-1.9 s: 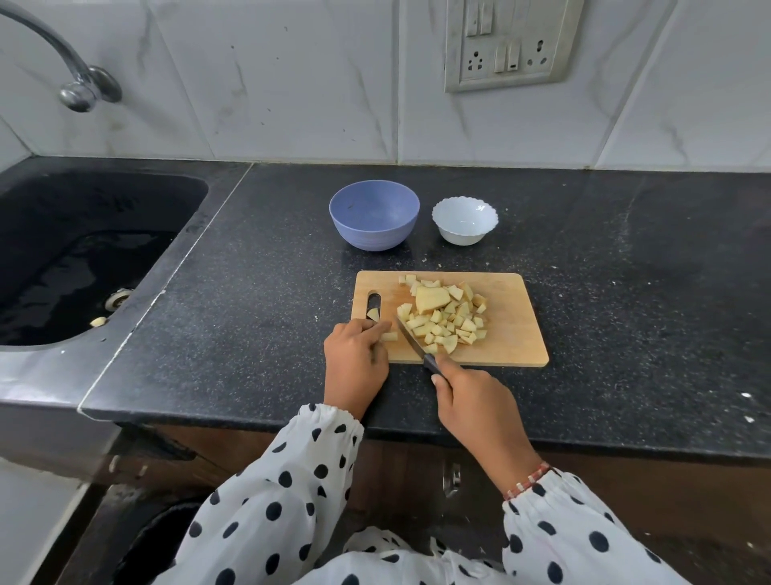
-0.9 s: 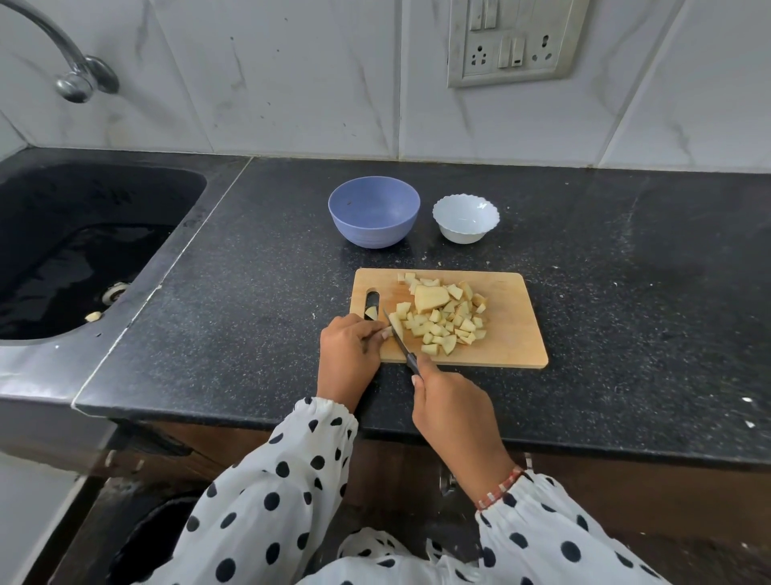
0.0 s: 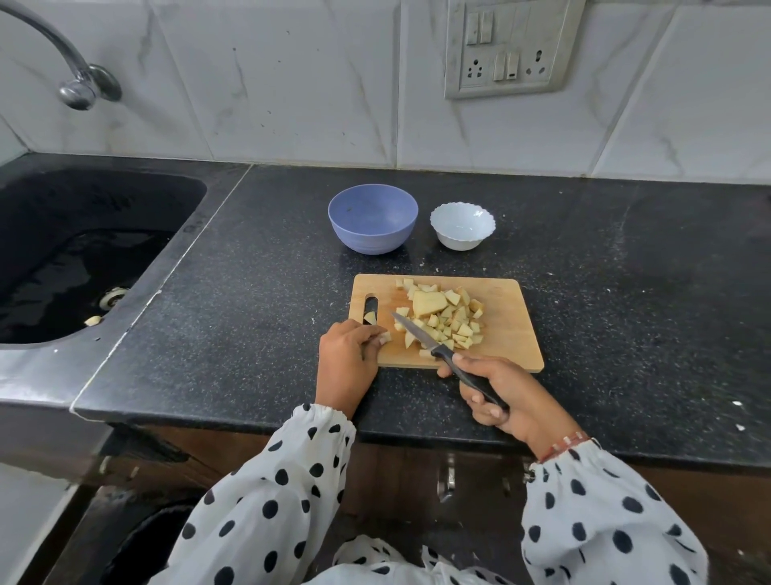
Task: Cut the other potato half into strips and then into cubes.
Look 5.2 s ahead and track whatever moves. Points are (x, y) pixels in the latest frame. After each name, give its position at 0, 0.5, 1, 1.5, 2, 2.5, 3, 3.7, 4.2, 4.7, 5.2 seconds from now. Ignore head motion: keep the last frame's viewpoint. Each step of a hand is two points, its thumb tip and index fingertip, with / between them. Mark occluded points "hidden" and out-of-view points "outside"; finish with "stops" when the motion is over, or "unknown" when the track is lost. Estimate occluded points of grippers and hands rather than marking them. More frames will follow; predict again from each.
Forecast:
small knife with dark handle: (442, 352) (435, 338) (406, 359) (413, 361) (406, 362) (401, 363) (405, 364) (451, 334) (444, 341) stops
potato strip: hidden (408, 338) (408, 338) (408, 338) (408, 338) (408, 338) (408, 338) (409, 348) (409, 355) (400, 349) (392, 343)
left hand: (381, 340)/(381, 334) (373, 338)/(378, 328) (380, 339)/(379, 335) (379, 339)/(380, 335) (375, 339)/(375, 334) (375, 341)/(377, 335) (375, 333)/(375, 343) (381, 342)/(396, 332) (417, 363)/(417, 357) (402, 361)/(411, 350) (394, 353)/(407, 341)
right hand: (452, 355)/(438, 375) (444, 347)/(439, 358) (416, 403)/(421, 377) (430, 414)/(431, 380) (416, 369)/(416, 350) (414, 412)/(419, 379) (421, 382)/(416, 344) (462, 344)/(453, 340) (455, 350)/(447, 340) stops

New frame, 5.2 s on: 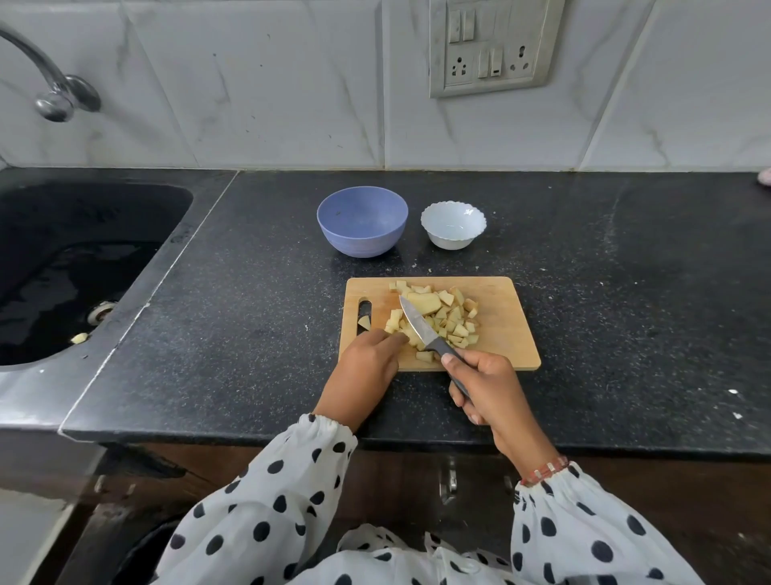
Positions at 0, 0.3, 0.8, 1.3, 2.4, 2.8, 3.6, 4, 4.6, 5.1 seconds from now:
small knife with dark handle: (436, 343) (422, 346) (420, 353) (396, 371) (388, 374) (385, 380) (388, 374) (388, 378) (420, 371) (444, 334)
potato strip: (386, 349) (381, 346) (372, 343) (362, 352) (354, 354) (354, 356) (358, 354) (359, 353) (354, 358) (389, 347)
left hand: (390, 357)/(402, 345) (363, 347)/(383, 334) (352, 343)/(373, 333) (362, 360)/(358, 345) (359, 351)/(356, 333) (357, 352)/(355, 340) (355, 352)/(361, 339) (355, 352)/(360, 344) (358, 353)/(362, 345) (388, 341)/(389, 336)
right hand: (446, 351)/(437, 342) (435, 353)/(425, 346) (430, 362)/(419, 353) (406, 381)/(405, 350) (398, 381)/(398, 346) (392, 417)/(396, 383) (397, 380)/(399, 344) (398, 390)/(396, 352) (433, 399)/(432, 372) (456, 347)/(449, 330)

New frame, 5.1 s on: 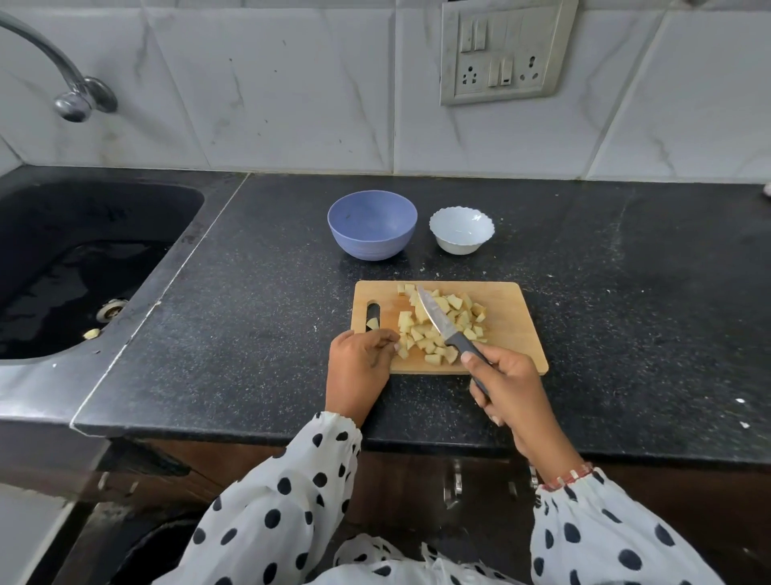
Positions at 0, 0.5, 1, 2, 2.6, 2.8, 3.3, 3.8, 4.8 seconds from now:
small knife with dark handle: (453, 337) (473, 321) (473, 317) (439, 354) (421, 365) (420, 370) (416, 354) (410, 359) (418, 366)
large peeled potato chunk: (424, 309) (433, 306) (427, 288) (386, 342) (385, 339) (385, 342) (393, 341) (395, 342) (410, 333)
left hand: (397, 343)/(397, 339) (436, 320)/(435, 285) (434, 305)/(435, 272) (376, 358)/(400, 314) (381, 350)/(379, 320) (372, 348)/(372, 325) (394, 342)/(387, 320) (392, 346)/(378, 321) (387, 349)/(384, 324)
right hand: (465, 350)/(458, 333) (484, 337)/(481, 317) (484, 330)/(478, 311) (451, 366)/(445, 358) (431, 374)/(431, 347) (430, 384)/(430, 357) (422, 363)/(424, 336) (417, 410)/(423, 377) (427, 371)/(423, 350)

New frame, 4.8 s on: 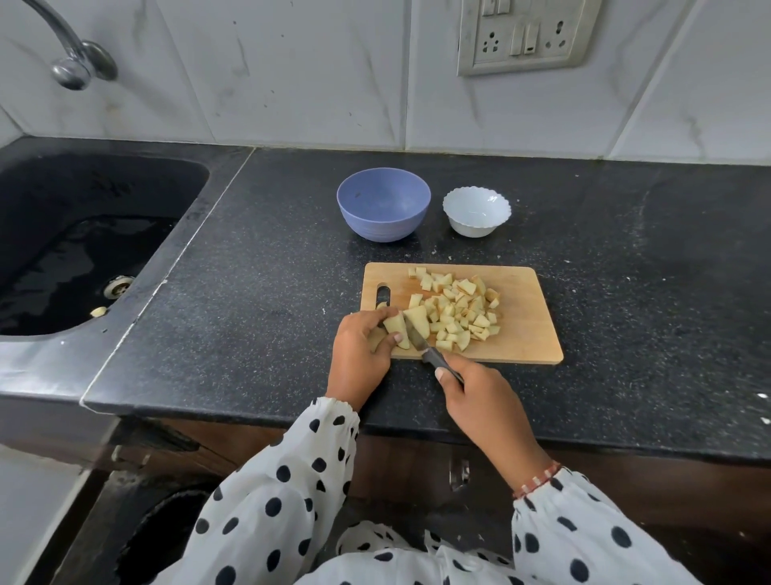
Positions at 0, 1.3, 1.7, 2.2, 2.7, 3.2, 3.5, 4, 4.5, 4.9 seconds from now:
right hand: (439, 358)/(434, 336) (428, 355)/(424, 344) (432, 354)/(429, 344) (434, 359)/(430, 342) (428, 354)/(427, 330) (430, 371)/(431, 340) (431, 376)/(433, 338) (424, 367)/(426, 330) (431, 354)/(429, 331) (432, 367)/(427, 341)

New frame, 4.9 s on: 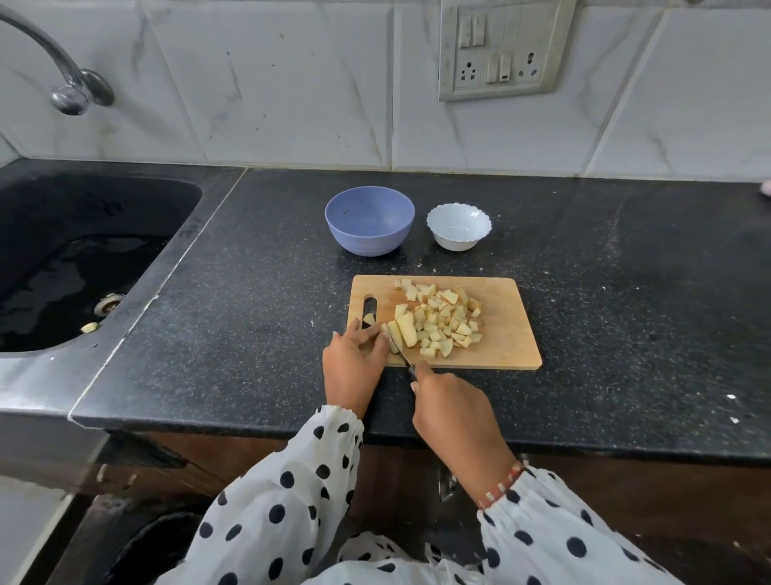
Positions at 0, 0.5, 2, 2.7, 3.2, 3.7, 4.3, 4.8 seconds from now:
left hand: (384, 335)/(377, 323) (387, 334)/(381, 323) (377, 349)/(377, 340) (378, 347)/(377, 341) (379, 346)/(373, 338) (377, 349)/(372, 341) (371, 348)/(372, 338) (376, 342)/(374, 336)
right hand: (416, 374)/(412, 350) (418, 381)/(413, 342) (413, 358)/(411, 334) (407, 364)/(402, 342) (415, 358)/(413, 329) (405, 377)/(405, 339) (421, 367)/(411, 370) (420, 362)/(409, 355)

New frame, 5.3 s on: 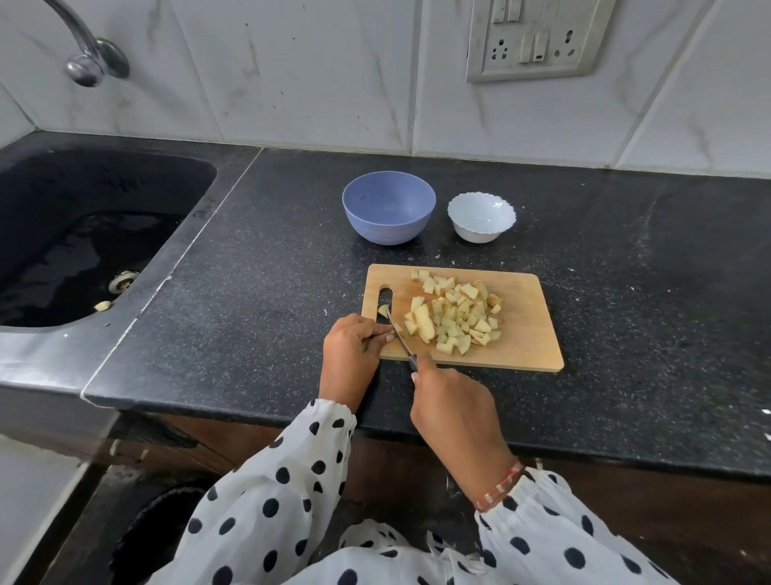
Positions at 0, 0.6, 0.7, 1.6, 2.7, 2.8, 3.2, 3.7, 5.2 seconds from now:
small knife with dark handle: (410, 356) (425, 359) (422, 360) (421, 366) (472, 329) (474, 328) (413, 373) (421, 366) (424, 366)
large peeled potato chunk: (424, 321) (424, 321) (424, 321) (424, 321) (423, 316) (415, 305) (362, 297) (383, 321) (389, 338)
left hand: (387, 338)/(388, 330) (383, 333)/(388, 325) (384, 333)/(386, 322) (375, 333)/(378, 328) (440, 328)/(422, 290) (434, 314)/(413, 282) (378, 301)/(364, 287) (400, 329)/(378, 303) (401, 356)/(384, 310)
right hand: (415, 367)/(415, 338) (432, 358)/(430, 335) (427, 359)/(426, 338) (427, 377)/(425, 339) (477, 337)/(466, 320) (479, 336)/(467, 318) (422, 377)/(414, 361) (430, 364)/(426, 345) (431, 365)/(432, 339)

